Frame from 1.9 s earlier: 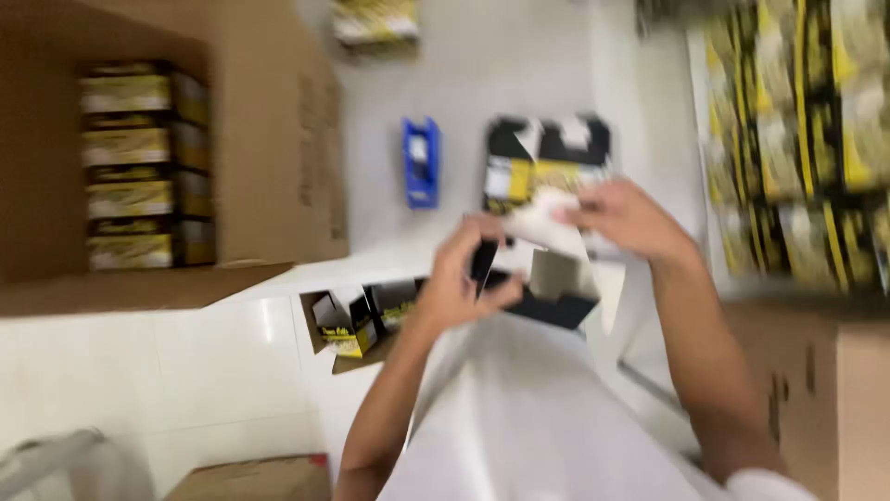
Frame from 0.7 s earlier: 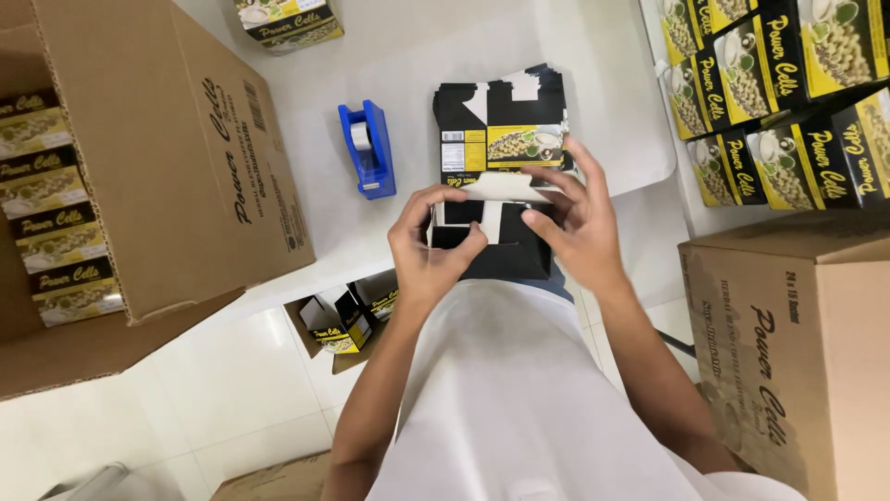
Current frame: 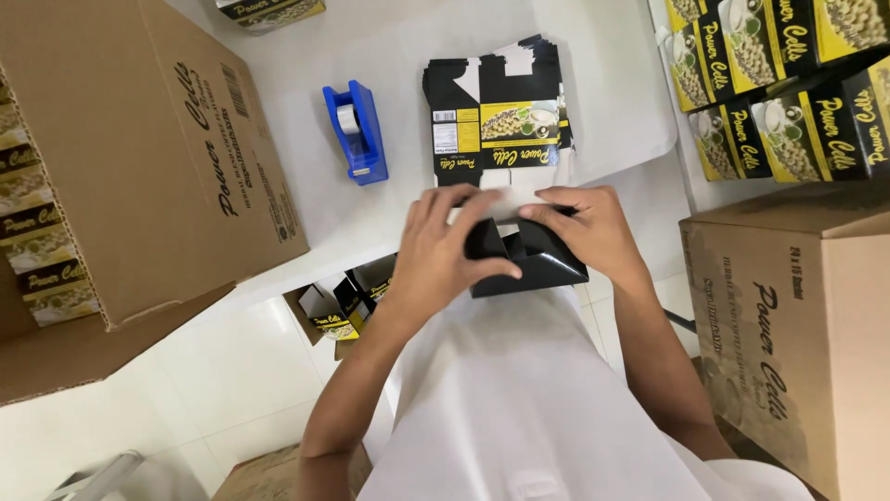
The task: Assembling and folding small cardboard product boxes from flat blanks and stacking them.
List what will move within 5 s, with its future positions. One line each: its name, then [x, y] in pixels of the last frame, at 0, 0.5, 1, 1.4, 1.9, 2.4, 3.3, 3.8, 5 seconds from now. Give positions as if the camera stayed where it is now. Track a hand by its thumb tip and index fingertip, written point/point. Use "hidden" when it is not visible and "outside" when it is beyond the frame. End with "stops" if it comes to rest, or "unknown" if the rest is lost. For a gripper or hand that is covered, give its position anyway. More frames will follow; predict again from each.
black and yellow product box: [523, 246] [515, 252] [524, 247] [520, 248] [525, 245] [521, 216] outside outside outside
black and yellow product box: [496, 121] [496, 121] [496, 121] [496, 121] [496, 121] [496, 121] [496, 121] [505, 123] [509, 169]
left hand: [518, 273]/[494, 208] [513, 265]/[481, 212] [538, 295]/[522, 217] [524, 292]/[496, 227] [541, 287]/[517, 180] [571, 232]/[564, 157] outside [479, 57]/[429, 28] [466, 192]/[473, 136]
right hand: [527, 212]/[532, 200] [525, 211]/[523, 201] [543, 206]/[541, 199] [547, 238]/[546, 210] [551, 230]/[556, 198] [570, 248]/[570, 180] [625, 125]/[607, 127] [562, 150]/[571, 132] [548, 172]/[569, 132]

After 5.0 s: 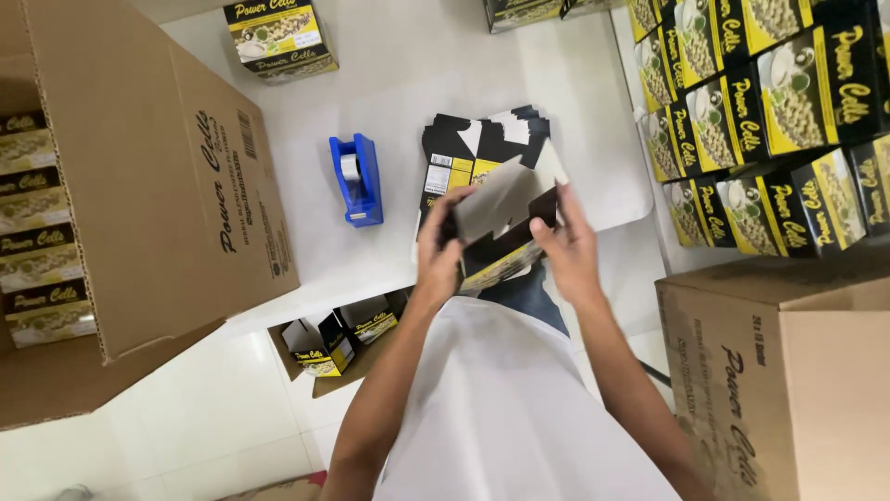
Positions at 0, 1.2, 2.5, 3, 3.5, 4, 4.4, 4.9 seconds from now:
black and yellow product box: [503, 223] [472, 302] [509, 301] [517, 323] [516, 319] [515, 297] [462, 111] outside
left hand: [463, 244]/[471, 193] [447, 283]/[432, 263] [493, 330]/[486, 272] [521, 356]/[507, 291] [513, 360]/[496, 283] [522, 335]/[490, 241] [372, 146]/[384, 128] [448, 36]/[430, 53]
right hand: [540, 227]/[560, 191] [516, 262]/[500, 263] [519, 262]/[522, 251] [510, 276]/[516, 275] [543, 273]/[523, 273] [523, 331]/[511, 281] [644, 213]/[650, 182] [628, 232]/[620, 222]

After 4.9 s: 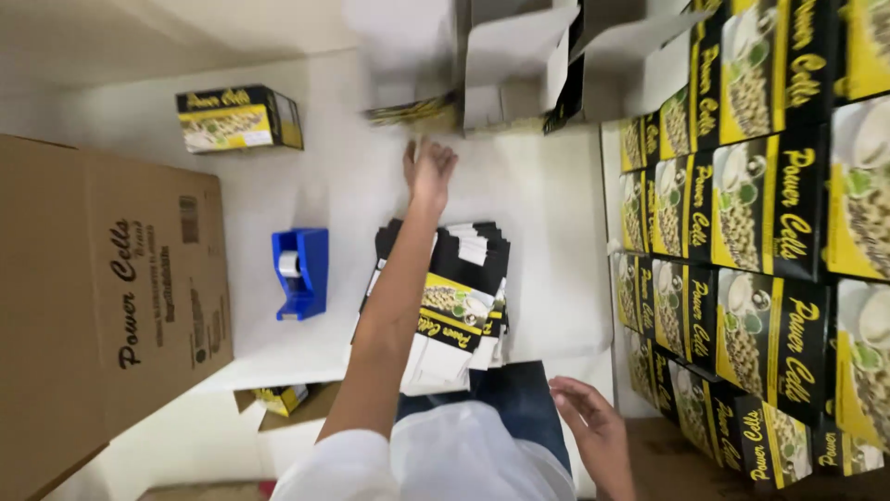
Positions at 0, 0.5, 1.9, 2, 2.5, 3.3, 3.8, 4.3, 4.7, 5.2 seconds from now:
black and yellow product box: [448, 303] [448, 303] [288, 478] [306, 469] outside [357, 494] outside outside outside outside
left hand: [426, 139]/[413, 142] [430, 115]/[426, 111] outside/[148, 499] outside outside outside/[285, 481] [303, 500]/[272, 481] outside/[271, 477] outside outside
right hand: [559, 400]/[556, 383] [523, 379]/[526, 361] [378, 402]/[382, 371] [382, 391]/[396, 367] [426, 368]/[412, 335] [427, 416]/[423, 402] [349, 496]/[361, 481] outside [427, 464]/[434, 448] [412, 476]/[416, 461]

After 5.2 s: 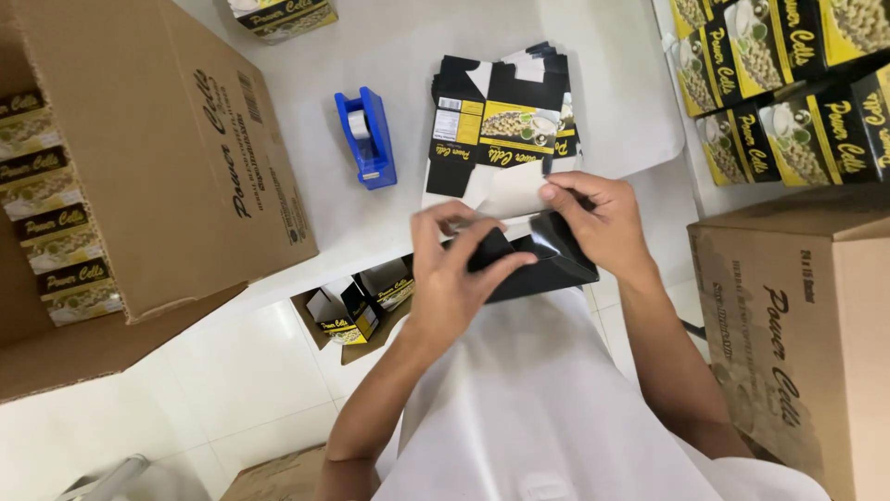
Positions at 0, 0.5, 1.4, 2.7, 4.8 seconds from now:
black and yellow product box: [526, 244] [524, 234] [533, 250] outside outside
black and yellow product box: [498, 122] [498, 122] [498, 122] [498, 122] [517, 197]
left hand: [527, 264]/[496, 225] [530, 307]/[513, 221] [531, 309]/[490, 203] [534, 59]/[530, 65] [461, 205]/[440, 174]
right hand: [546, 191]/[544, 184] [558, 184]/[554, 180] [541, 251]/[540, 222] [598, 146]/[592, 134] unknown

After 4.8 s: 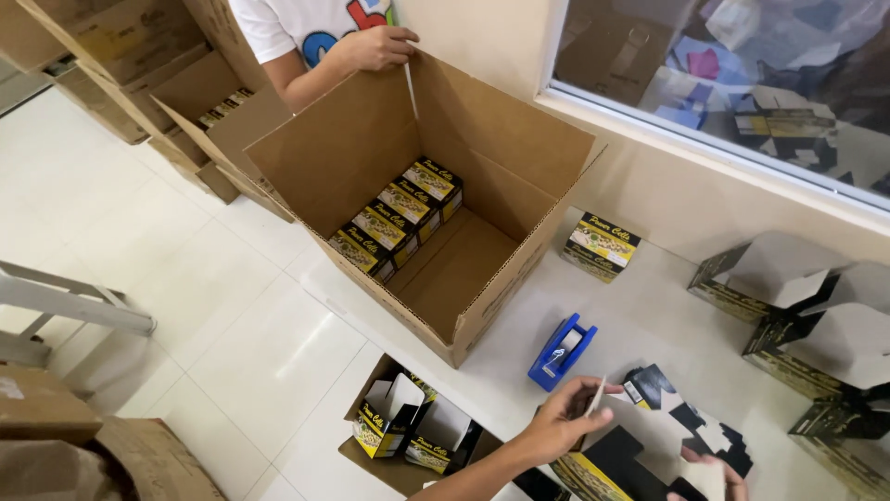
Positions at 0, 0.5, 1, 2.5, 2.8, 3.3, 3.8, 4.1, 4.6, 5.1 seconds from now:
black and yellow product box: [640, 462] [585, 451] [627, 485] [652, 481] [659, 499] outside outside outside outside outside
left hand: [608, 419]/[609, 391] [593, 453]/[584, 410] [604, 498]/[606, 462] [628, 492]/[655, 423] [615, 500]/[656, 449] outside/[643, 474] outside/[637, 466] outside/[629, 453] outside/[655, 487] outside/[648, 448]

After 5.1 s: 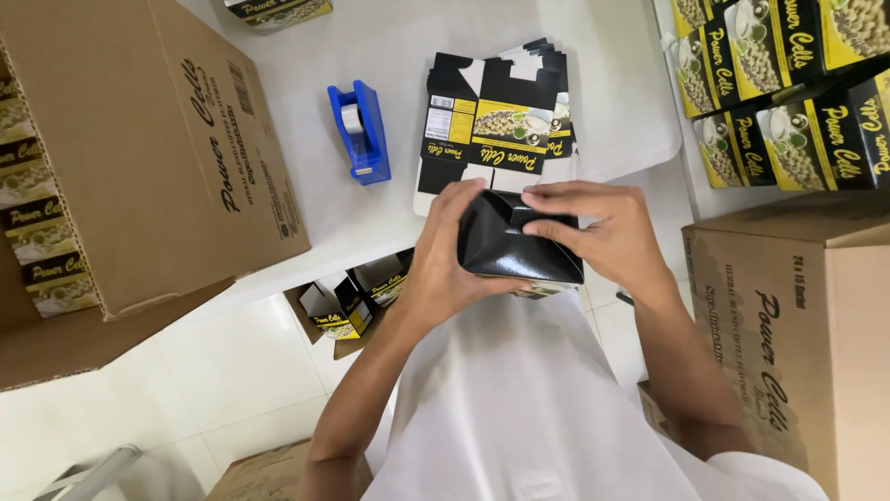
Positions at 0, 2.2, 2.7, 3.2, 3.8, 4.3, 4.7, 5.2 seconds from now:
black and yellow product box: [519, 239] [523, 199] outside outside outside stops
black and yellow product box: [494, 125] [494, 125] [494, 125] [494, 125] [496, 137] [484, 151] [476, 180] [472, 204]
left hand: [525, 288]/[477, 181] [544, 228]/[537, 206] [492, 43]/[511, 22] outside [473, 98]/[424, 96] [440, 156]/[392, 126] [430, 210]/[427, 157] [462, 207]/[418, 179]

